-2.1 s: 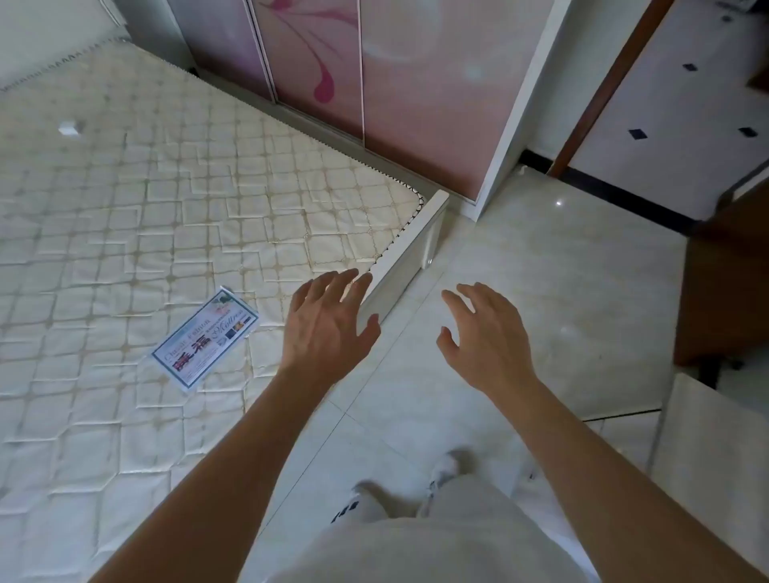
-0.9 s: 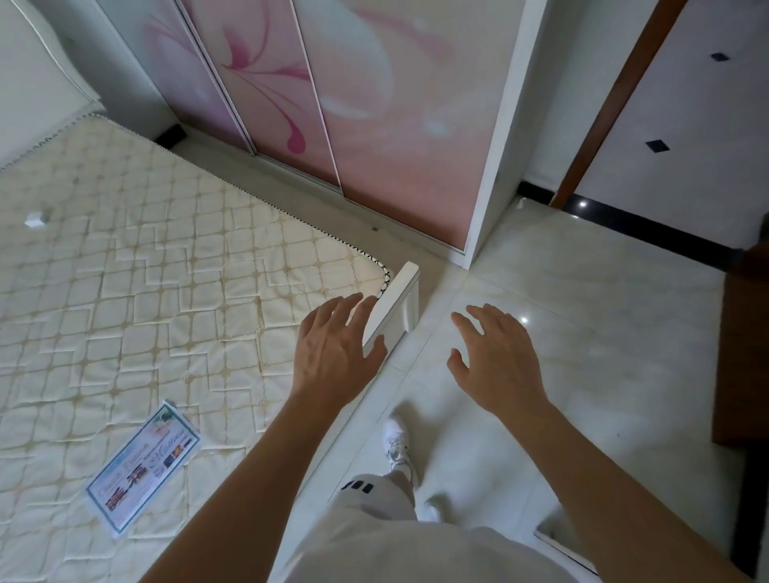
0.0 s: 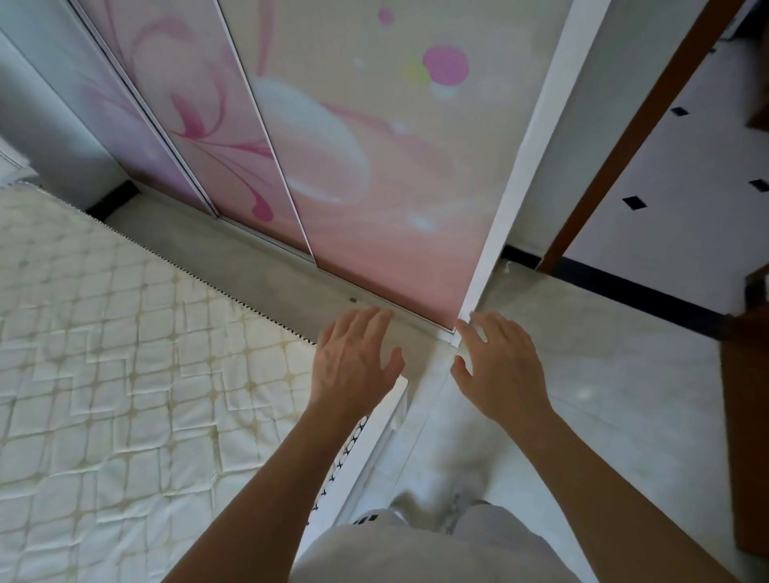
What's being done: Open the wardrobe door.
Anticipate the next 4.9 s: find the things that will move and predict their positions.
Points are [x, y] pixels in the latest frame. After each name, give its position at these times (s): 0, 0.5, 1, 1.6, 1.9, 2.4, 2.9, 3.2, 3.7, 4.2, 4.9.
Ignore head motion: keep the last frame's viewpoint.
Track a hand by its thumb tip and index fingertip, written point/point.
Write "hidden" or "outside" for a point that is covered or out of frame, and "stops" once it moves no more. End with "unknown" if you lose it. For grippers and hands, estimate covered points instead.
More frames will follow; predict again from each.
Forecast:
pink and cream sliding wardrobe door: [396, 138] [396, 138] [396, 138] [396, 138] [393, 3] [421, 5] outside outside outside outside outside
left hand: [394, 350]/[383, 319] [419, 237]/[403, 217] [424, 185]/[407, 166] [383, 75]/[367, 44] [392, 6]/outside outside outside outside outside outside outside
right hand: [466, 361]/[467, 331] [472, 242]/[469, 220] [463, 187]/[455, 167] [424, 47]/[413, 23] outside outside outside outside outside outside outside

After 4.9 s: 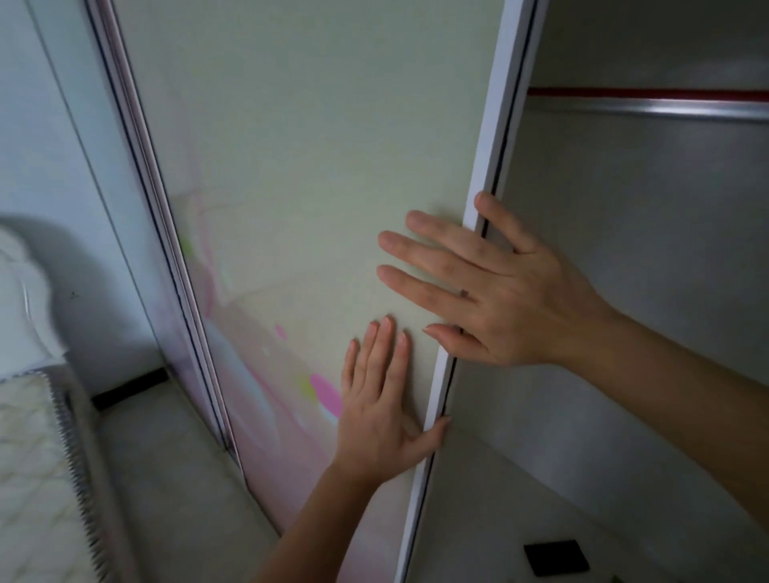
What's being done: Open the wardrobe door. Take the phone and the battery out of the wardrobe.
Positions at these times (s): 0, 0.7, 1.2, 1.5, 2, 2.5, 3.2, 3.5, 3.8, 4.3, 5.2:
pink and cream sliding wardrobe door: [318, 264] [262, 237] [252, 235] [258, 236] [281, 464] stops
left hand: [448, 406]/[399, 327] [354, 336]/[312, 275] [315, 312]/[275, 260] [314, 313]/[275, 257] [307, 366]/[286, 315] [429, 537]/[429, 480] outside/[534, 577] outside/[533, 572] outside/[520, 566] outside/[521, 555] [550, 569]/[552, 543]
right hand: [423, 302]/[392, 241] [313, 252]/[278, 208] [274, 228]/[240, 193] [275, 226]/[243, 194] [326, 313]/[311, 278] [465, 552]/[473, 505] outside outside outside outside outside

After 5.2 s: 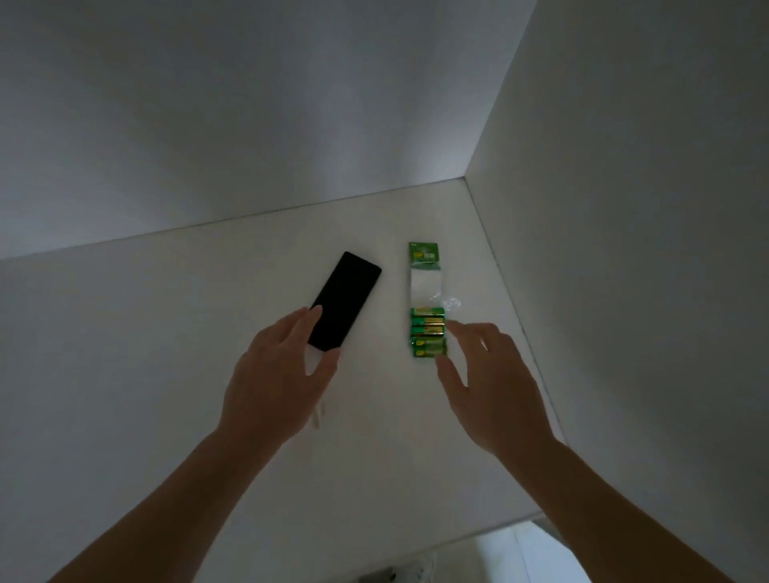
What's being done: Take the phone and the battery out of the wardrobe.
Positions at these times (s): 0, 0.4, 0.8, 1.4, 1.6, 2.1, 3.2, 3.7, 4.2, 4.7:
black screwdriver case sleeve: [344, 301] [350, 297] [356, 299] [380, 316] [378, 318] [378, 316] [317, 451] hidden hidden hidden
green battery pack: [427, 299] [427, 299] [426, 302] [417, 305] [414, 306] [415, 304] [472, 400] hidden hidden hidden
left hand: [332, 349]/[313, 302] [351, 316]/[325, 275] [367, 312]/[342, 304] [390, 319]/[373, 313] [388, 320]/[372, 314] [390, 319]/[373, 313] [334, 459]/[332, 417] unknown
right hand: [440, 356]/[449, 331] [437, 325]/[456, 322] [434, 305]/[451, 312] [418, 302]/[436, 315] [416, 305]/[435, 317] [410, 305]/[424, 316] [473, 413]/[445, 439] unknown

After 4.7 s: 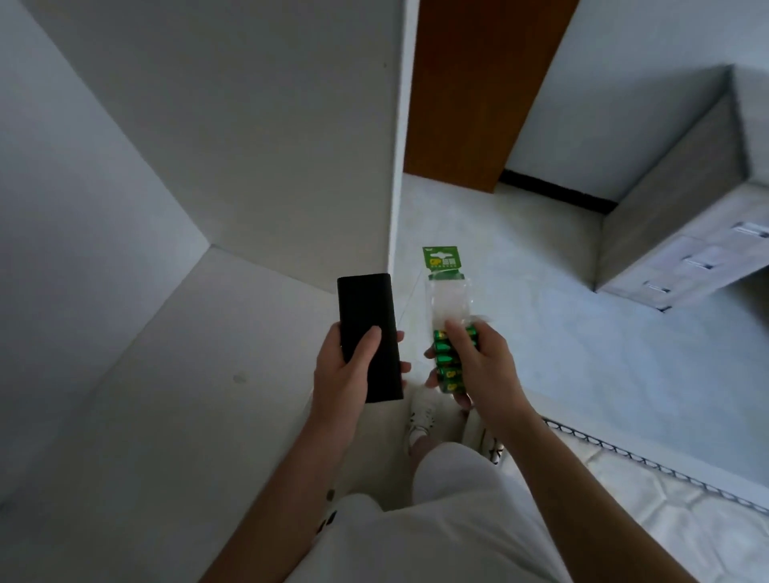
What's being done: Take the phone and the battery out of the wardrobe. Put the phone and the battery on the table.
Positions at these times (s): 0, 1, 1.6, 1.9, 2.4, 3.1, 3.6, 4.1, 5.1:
black screwdriver case sleeve: [369, 337] [579, 160] [649, 110] [680, 88] outside outside outside outside outside
green battery pack: [451, 320] [625, 177] [701, 129] [740, 105] outside outside outside outside outside
left hand: [378, 332]/[377, 324] [591, 154]/[587, 157] [660, 107]/[659, 109] [689, 85]/[692, 89] outside outside outside outside outside
right hand: [448, 323]/[441, 339] [629, 172]/[611, 186] [700, 126]/[681, 138] [737, 105]/[718, 116] outside outside outside outside outside

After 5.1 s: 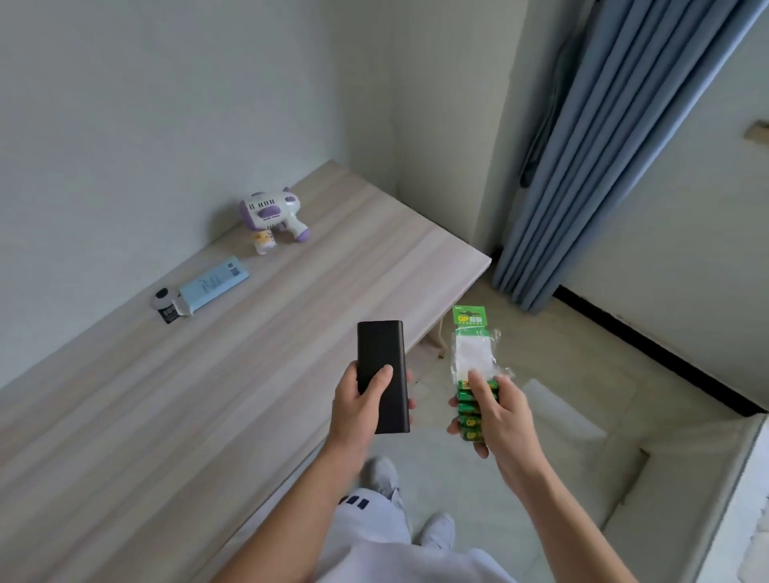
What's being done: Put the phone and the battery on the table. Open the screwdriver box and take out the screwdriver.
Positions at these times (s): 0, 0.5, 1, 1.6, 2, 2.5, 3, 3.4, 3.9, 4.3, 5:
black screwdriver case sleeve: [383, 375] [333, 296] [305, 270] [310, 290] [303, 325] [291, 339] [289, 332] [272, 289] [286, 238] [295, 238] [306, 247]
green battery pack: [475, 371] [405, 276] [355, 248] [347, 256] [344, 296] [325, 310] [331, 306] [346, 317] stops
left hand: [390, 369]/[390, 366] [339, 292]/[338, 292] [309, 265]/[308, 267] [310, 286]/[308, 288] [305, 320]/[304, 324] [294, 335]/[293, 338] [289, 327]/[289, 330] [258, 289]/[274, 289] [266, 236]/[284, 237] [285, 235]/[291, 235] [286, 238]/[297, 240]
right hand: [470, 375]/[466, 393] [400, 276]/[402, 291] [353, 246]/[357, 262] [348, 257]/[353, 267] [343, 296]/[350, 300] [328, 315]/[340, 312] [335, 312]/[345, 299] [341, 275]/[336, 272] [277, 219]/[298, 240] [282, 225]/[310, 241] [286, 225]/[303, 237]

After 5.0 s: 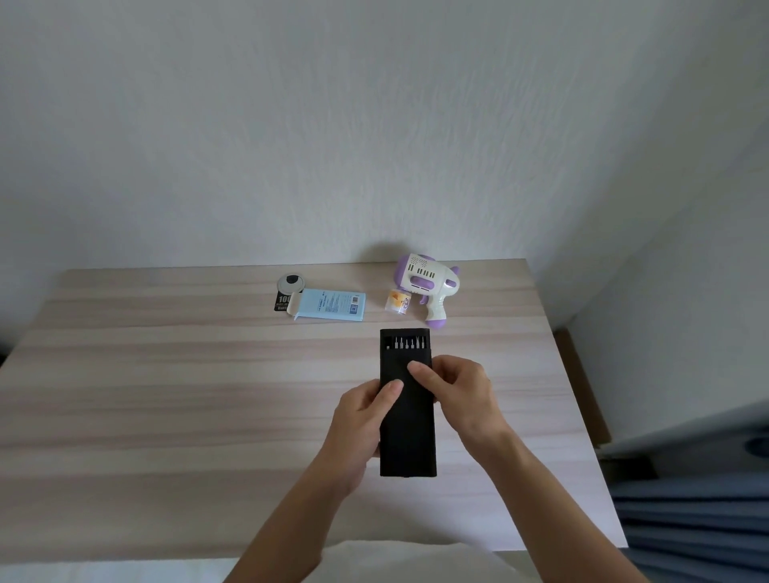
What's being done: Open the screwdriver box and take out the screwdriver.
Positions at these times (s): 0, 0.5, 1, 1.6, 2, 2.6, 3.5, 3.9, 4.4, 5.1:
black screwdriver case sleeve: [407, 414] [408, 428] [405, 446] [403, 436] [421, 443] [423, 447] [286, 430] [293, 417] stops
black tray of screwdriver bits: [405, 340] [403, 345] [393, 350] [348, 347] [346, 370] [275, 429] [239, 428] [258, 416] [349, 405] [352, 415]
left hand: [398, 381]/[409, 385] [396, 375]/[411, 384] [390, 373]/[405, 380] [366, 377]/[369, 361] [359, 386]/[362, 378] [276, 428]/[275, 416] [239, 431]/[243, 418] [256, 416]/[262, 404] [341, 399]/[350, 389] [346, 408]/[356, 394]
right hand: [410, 363]/[417, 388] [409, 375]/[411, 390] [405, 379]/[400, 380] [394, 423]/[402, 419] [408, 432]/[417, 433] [425, 433]/[429, 438] [317, 441]/[331, 430] [334, 426]/[344, 425] [361, 381]/[350, 375] [350, 391]/[339, 377]

